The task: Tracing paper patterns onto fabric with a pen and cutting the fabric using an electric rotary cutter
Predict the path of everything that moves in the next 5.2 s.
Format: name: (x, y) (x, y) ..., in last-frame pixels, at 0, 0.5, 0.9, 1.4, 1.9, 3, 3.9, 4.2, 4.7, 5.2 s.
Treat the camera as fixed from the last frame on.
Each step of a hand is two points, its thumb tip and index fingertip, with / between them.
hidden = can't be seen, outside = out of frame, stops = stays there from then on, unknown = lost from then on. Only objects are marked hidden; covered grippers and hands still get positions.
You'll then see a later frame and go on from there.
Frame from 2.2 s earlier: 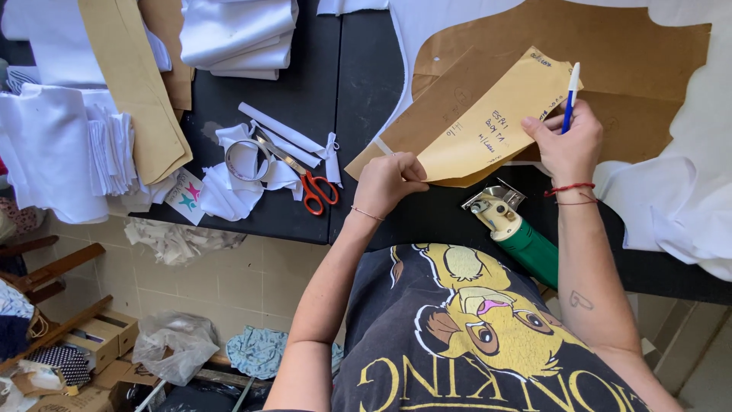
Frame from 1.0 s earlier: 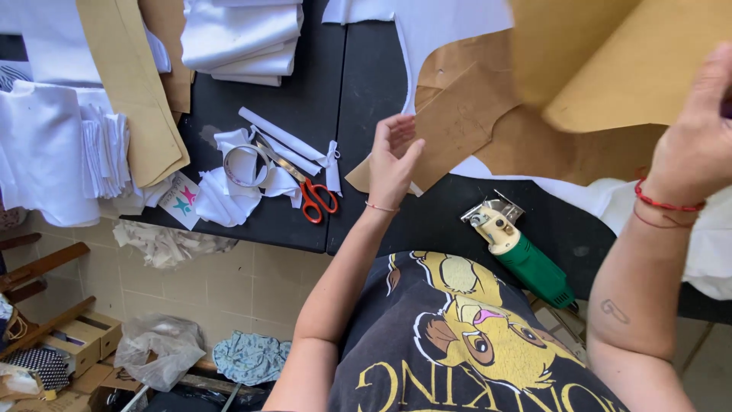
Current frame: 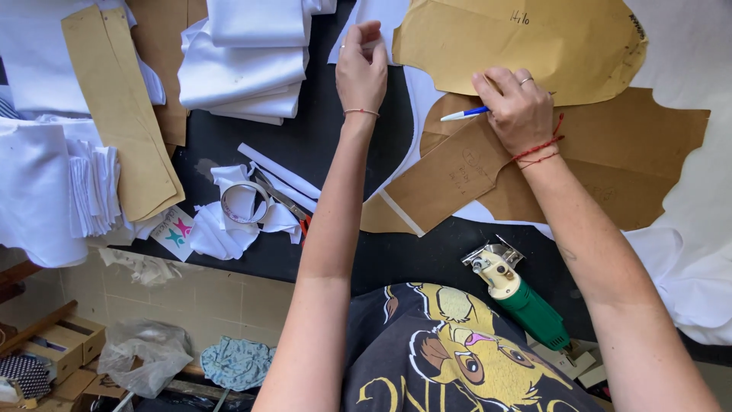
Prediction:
yellow paper bodysuit pattern with black writing: (520, 40) (557, 238) (560, 43) (534, 55) (521, 52) (511, 53) stops
blue pen with white cap: (469, 113) (700, 134) (636, 105) (674, 67) (658, 61) (576, 182) (609, 216) (571, 183) (569, 179) (578, 200)
small brown paper pattern with white tape strip: (446, 181) (446, 181) (446, 181) (446, 181) (446, 181) (460, 198) (450, 199) stops
yellow paper sleeve pattern: (120, 112) (120, 112) (120, 112) (120, 112) (120, 112) (120, 112) (120, 112) (129, 151) (60, 183) (58, 221)
left hand: (378, 43)/(381, 26) (381, 53)/(451, 81) (421, 29)/(406, 17) (421, 21)/outside (401, 27)/(392, 3) (455, 242)/(459, 179) (390, 200)/(393, 187) (193, 165)/(173, 147) (72, 196)/(36, 167) (68, 211)/(34, 178)
right hand: (491, 75)/(478, 75) (670, 154)/(632, 148) (721, 55)/(663, 65) (659, 50)/(643, 54) (617, 72)/(634, 64) (541, 193)/(550, 182) (631, 203)/(604, 202) (599, 180)/(581, 179) (600, 174)/(580, 176) (598, 184)/(574, 193)

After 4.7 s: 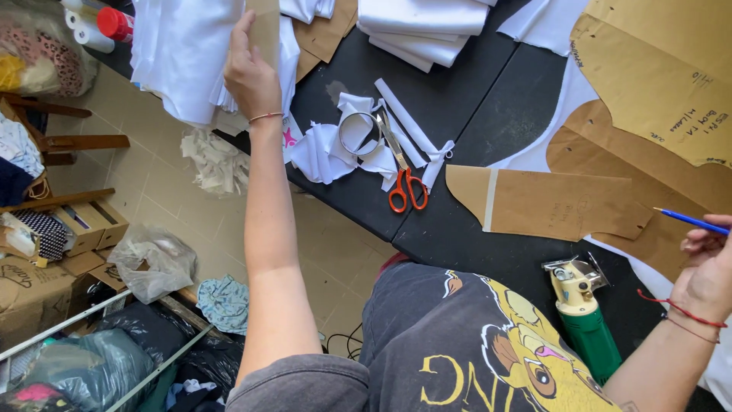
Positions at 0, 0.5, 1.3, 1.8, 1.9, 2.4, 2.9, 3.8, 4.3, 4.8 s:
blue pen with white cap: (694, 222) (718, 234) (708, 233) (697, 224) (699, 224) (700, 227) (692, 227) (695, 227) (705, 235) (705, 234)
yellow paper sleeve pattern: (264, 34) (266, 57) (243, 47) (260, 52) stops
folded brown paper pattern: (323, 34) (323, 34) (323, 34) (318, 30) (315, 31) (335, 43) (333, 52) (315, 29) (326, 6) (313, 22)
left hand: (251, 56)/(250, 14) (237, 69)/(234, 26) (304, 13)/(320, 10) (295, 13)/(283, 11) (294, 11)/(275, 12) (306, 31)/(311, 28) (302, 35)/(303, 27) (336, 35)/(333, 33) (340, 12)/(344, 9) (306, 9)/(321, 13)

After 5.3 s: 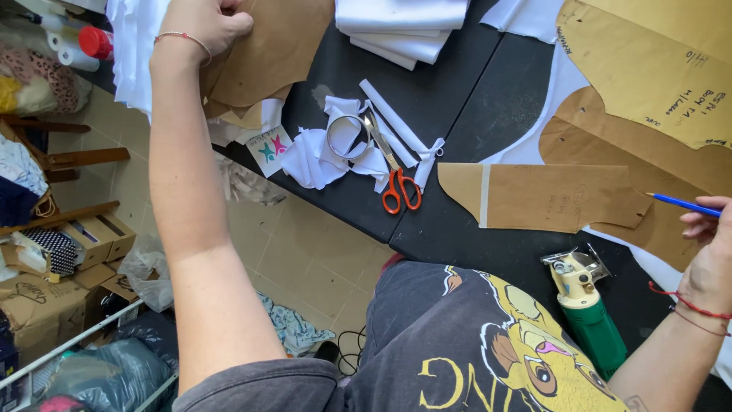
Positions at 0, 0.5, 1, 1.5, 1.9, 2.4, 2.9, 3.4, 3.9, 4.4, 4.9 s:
blue pen with white cap: (690, 206) (692, 208) (700, 218) (689, 213) (690, 207) (689, 227) (611, 240) outside (651, 230) (645, 225) (657, 229)
yellow paper sleeve pattern: (218, 69) (218, 69) (218, 69) (218, 69) (221, 75) (522, 103) (637, 185) outside (698, 167) stops
brown paper sleeve pattern: (234, 109) (294, 46) (320, 50) (315, 56) (321, 47) stops
folded brown paper pattern: (272, 46) (325, 69) (331, 46) (341, 62) (335, 69) stops
left hand: (236, 24)/(218, 23) (287, 60)/(285, 63) (290, 100)/(305, 46) (346, 106)/(332, 93) (238, 76)/(224, 57) (472, 181)/(493, 166) (527, 254)/(518, 230) (524, 190)/(523, 180) (531, 145)/(536, 131) (558, 141)/(554, 122) (561, 147)/(559, 121)
right hand: outside/(700, 202) outside/(698, 203) outside/(703, 212) (730, 216)/(701, 212) (731, 216)/(704, 205) (675, 204)/(658, 183) (596, 218)/(600, 213) outside (638, 223)/(633, 205) (622, 220)/(626, 202) (635, 220)/(637, 208)

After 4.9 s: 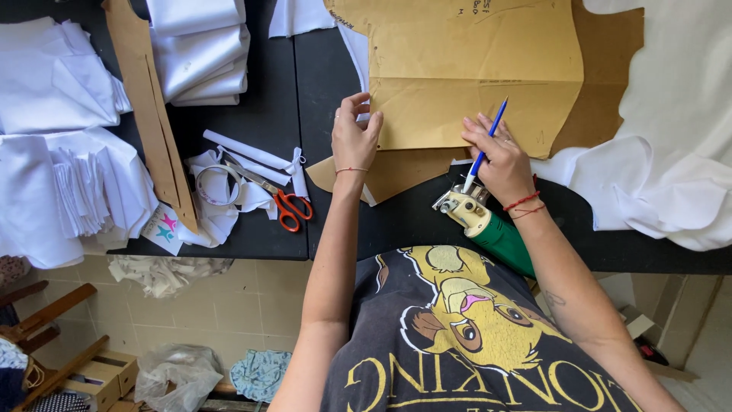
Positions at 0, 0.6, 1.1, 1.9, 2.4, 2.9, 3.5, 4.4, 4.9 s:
blue pen with white cap: (486, 144) (582, 138) (424, 201) (337, 170) (503, 148) (506, 151) (504, 75) (660, 115) (684, 150)
small brown paper pattern with white tape strip: (395, 172) (395, 172) (395, 172) (395, 172) (395, 172) (395, 172) (395, 172) (405, 137) (391, 137)
large brown paper bodysuit pattern: (600, 80) (600, 80) (600, 80) (600, 80) (600, 80) (600, 80) (600, 80) (600, 80) (482, 143)
yellow paper sleeve pattern: (475, 82) (537, 61) (367, 160) (265, 166) stops
brown paper sleeve pattern: (143, 103) (143, 103) (143, 103) (182, 110) (447, 130) (471, 148) (405, 86) (568, 90) (587, 125)
left hand: (380, 115)/(367, 95) (384, 147)/(377, 138) (218, 181)/(219, 151) (198, 189)/(176, 176) (384, 184)/(388, 170) (453, 200)/(436, 155) (391, 119)/(384, 118) (406, 118)/(396, 110) (387, 117)/(377, 112)
right hand: (468, 145)/(461, 136) (546, 121)/(548, 117) (388, 201)/(382, 209) (310, 186)/(307, 161) (465, 139)/(487, 138) (470, 152)/(487, 150) (463, 100)/(480, 64) (636, 108)/(646, 109) (652, 139)/(660, 136)

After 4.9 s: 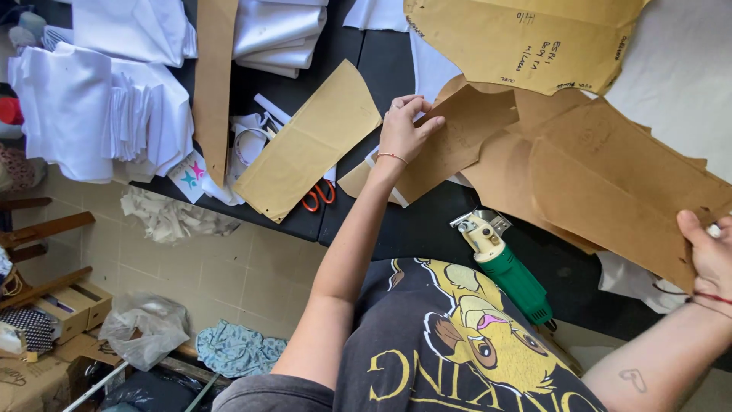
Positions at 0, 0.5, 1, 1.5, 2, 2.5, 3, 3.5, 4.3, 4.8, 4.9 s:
yellow paper bodysuit pattern with black writing: (526, 40) (526, 40) (526, 40) (526, 40) (526, 40) outside (227, 10) (241, 48) stops
blue pen with white cap: (715, 230) (715, 232) (716, 234) (613, 113) (612, 127) (617, 131) (615, 125) (617, 130) (608, 140) (601, 141) (603, 143)
small brown paper pattern with white tape strip: (440, 140) (457, 189) (337, 124) (236, 173) (255, 180) stops
large brown paper bodysuit pattern: (520, 172) (521, 141) (523, 99) (247, 66) (314, 62) stops
brown paper sleeve pattern: (623, 183) (607, 181) (586, 178) (523, 112) (515, 115) (515, 117) (518, 112) (515, 113) (512, 120) stops
left hand: (441, 121)/(432, 115) (459, 166)/(457, 159) (318, 134)/(295, 133) (211, 171)/(176, 172) (440, 25)/(433, 6) outside (246, 120)/(224, 130) (413, 121)/(428, 117) (466, 176)/(498, 145) (489, 162)/(492, 120) (490, 160)/(486, 115)

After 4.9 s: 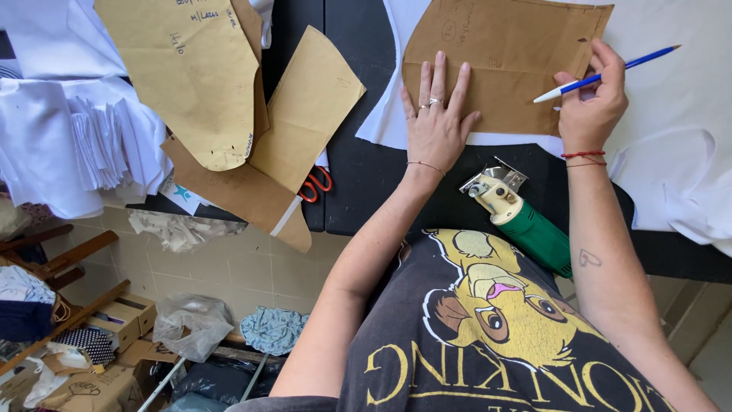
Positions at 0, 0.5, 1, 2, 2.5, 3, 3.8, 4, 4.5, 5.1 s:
blue pen with white cap: (606, 73) (624, 69) (483, 70) (479, 9) outside outside outside (576, 7) (641, 41) (641, 41)
brown paper sleeve pattern: (503, 66) (499, 64) (495, 59) (490, 64) (490, 77) outside outside outside outside outside
left hand: (478, 116)/(465, 66) (482, 121)/(464, 71) (457, 105)/(446, 66) outside outside (444, 24)/outside (450, 38)/outside stops
right hand: (560, 74)/(596, 42) (561, 72)/(604, 39) (463, 75)/(467, 55) (456, 58)/(466, 35) (483, 17)/(486, 5) outside outside (541, 54)/(540, 45) outside outside

